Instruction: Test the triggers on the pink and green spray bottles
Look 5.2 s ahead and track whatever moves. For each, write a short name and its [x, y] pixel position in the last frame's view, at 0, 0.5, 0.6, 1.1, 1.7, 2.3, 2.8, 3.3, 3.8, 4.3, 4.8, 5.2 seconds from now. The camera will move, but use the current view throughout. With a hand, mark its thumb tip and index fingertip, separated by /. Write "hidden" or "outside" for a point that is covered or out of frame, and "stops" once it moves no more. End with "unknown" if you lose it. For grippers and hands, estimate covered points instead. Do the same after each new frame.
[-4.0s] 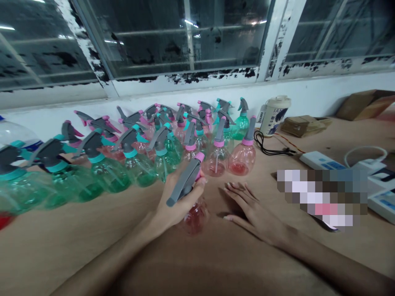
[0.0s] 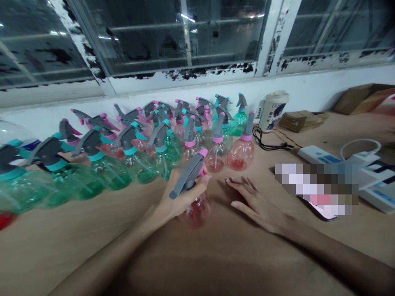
pink spray bottle: [194, 195] [217, 200] [223, 198] [277, 166] [265, 140] [265, 141] [266, 142] stops
green spray bottle: hidden hidden hidden hidden hidden hidden hidden outside outside outside outside [156, 207]
left hand: [207, 177]/[201, 185] [238, 188]/[229, 169] [247, 191]/[236, 169] [236, 221]/[228, 183] [211, 215]/[213, 199] [209, 215]/[211, 200] [187, 217]/[188, 204] [91, 237]/[94, 231] outside [15, 195]/outside outside [165, 222]/[147, 190]
right hand: [232, 204]/[225, 184] [209, 246]/[211, 190] [211, 242]/[213, 193] [269, 188]/[271, 164] [260, 150]/[262, 137] [261, 152]/[259, 136] [271, 159]/[283, 134] [215, 232]/[210, 217] [176, 260]/[169, 244] unknown

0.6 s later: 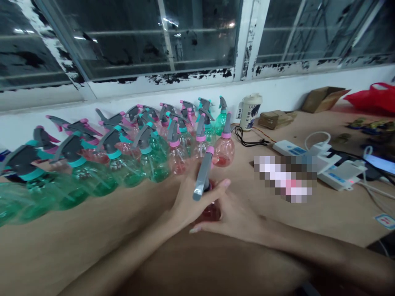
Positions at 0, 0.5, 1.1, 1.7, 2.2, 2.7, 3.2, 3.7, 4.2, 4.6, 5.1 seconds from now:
pink spray bottle: [207, 193] [253, 160] [245, 138] [245, 139] [245, 140] stops
green spray bottle: hidden hidden hidden hidden hidden outside outside outside outside [143, 207] [200, 188]
left hand: [224, 183]/[215, 165] [219, 212]/[211, 179] [198, 210]/[199, 195] [196, 210]/[198, 197] [175, 214]/[176, 202] [76, 244]/[80, 238] outside outside outside [152, 219]/[134, 192] [202, 199]/[196, 178]
right hand: [196, 232]/[197, 189] [246, 179]/[247, 159] [240, 148]/[241, 136] [241, 149]/[239, 136] [249, 155]/[257, 132] [202, 225]/[197, 212] [166, 257]/[159, 243] unknown

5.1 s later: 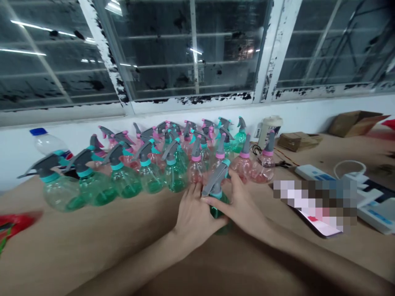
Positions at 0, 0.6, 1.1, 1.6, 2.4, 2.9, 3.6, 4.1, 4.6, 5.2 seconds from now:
green spray bottle: [219, 201] [224, 205] [229, 205] [230, 207] [231, 207] [231, 207] stops
left hand: [221, 213]/[215, 192] [219, 245]/[213, 205] [220, 255]/[217, 210] [206, 219]/[206, 199] [206, 219]/[208, 205] [206, 221]/[208, 206] [207, 223]/[210, 208] [207, 223]/[211, 208] [208, 227]/[213, 213] [208, 228]/[214, 213]
right hand: [207, 201]/[219, 172] [215, 196]/[216, 174] [216, 193]/[215, 186] [220, 191]/[217, 188] [222, 192]/[215, 185] [222, 191]/[217, 189] [221, 194]/[215, 186] [223, 191]/[226, 195] [221, 191]/[217, 184] [222, 188]/[221, 189]

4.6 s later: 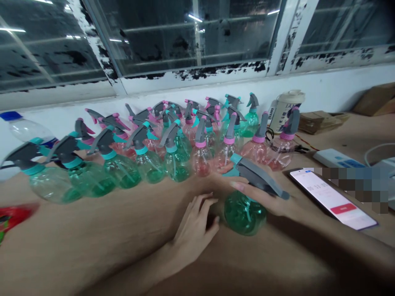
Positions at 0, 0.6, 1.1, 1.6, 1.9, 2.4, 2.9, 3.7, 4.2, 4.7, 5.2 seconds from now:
green spray bottle: [248, 200] [247, 200] [252, 209] [248, 209] [247, 209] [250, 214] [250, 227] [155, 266] [122, 292] [140, 277] [33, 256]
left hand: [213, 218]/[219, 204] [214, 220]/[220, 205] [215, 221]/[221, 207] [216, 221]/[220, 210] [216, 221]/[220, 209] [216, 220]/[221, 206] [216, 224]/[220, 210] [172, 289]/[159, 241] outside/[130, 248] [155, 243]/[140, 207] [38, 224]/[15, 201]
right hand: [233, 185]/[226, 175] [235, 182]/[231, 182] [236, 189]/[239, 193] [232, 197]/[226, 182] [231, 197]/[226, 184] [233, 195]/[237, 196] [229, 210]/[226, 191] outside/[131, 223] outside/[98, 235] outside/[166, 193] [226, 236]/[221, 221]

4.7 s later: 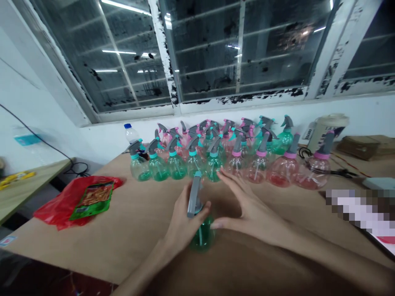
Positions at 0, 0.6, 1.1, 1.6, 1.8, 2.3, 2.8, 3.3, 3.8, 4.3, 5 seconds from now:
green spray bottle: [199, 218] [142, 196] [122, 184] [170, 194] [207, 189] [222, 191] [231, 189] [211, 194] [163, 199] [137, 188] [135, 183]
green spray bottle: [138, 162] [138, 162] [138, 162] [138, 162] [138, 162] [138, 162] [138, 162] [138, 162] [122, 169] [93, 238] [232, 189]
left hand: [208, 203]/[199, 181] [147, 180]/[137, 166] [120, 168]/[118, 166] [174, 176]/[171, 170] [215, 178]/[214, 171] [235, 182]/[231, 173] [240, 192]/[237, 163] [133, 165]/[125, 161] [129, 173]/[120, 170] [106, 254]/[90, 238] [239, 205]/[222, 186]
right hand: [215, 224]/[217, 174] [253, 224]/[249, 215] [255, 229]/[250, 213] [254, 225]/[248, 210] [254, 225]/[248, 210] [254, 224]/[248, 209] [243, 222]/[235, 191] [213, 223]/[213, 190] [164, 228]/[168, 191] [136, 216]/[151, 183] [262, 197]/[260, 198]

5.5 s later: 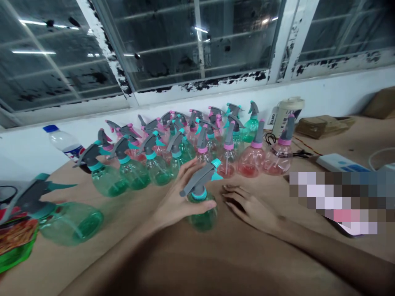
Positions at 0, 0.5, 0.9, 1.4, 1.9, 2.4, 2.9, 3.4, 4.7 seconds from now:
right hand: [230, 204]/[222, 198] [230, 204]/[222, 197] [231, 205]/[222, 197] [227, 219]/[223, 192] [227, 220]/[222, 192] [227, 220]/[222, 191] [229, 234]/[223, 192] [229, 227]/[222, 193] [228, 226]/[222, 193]

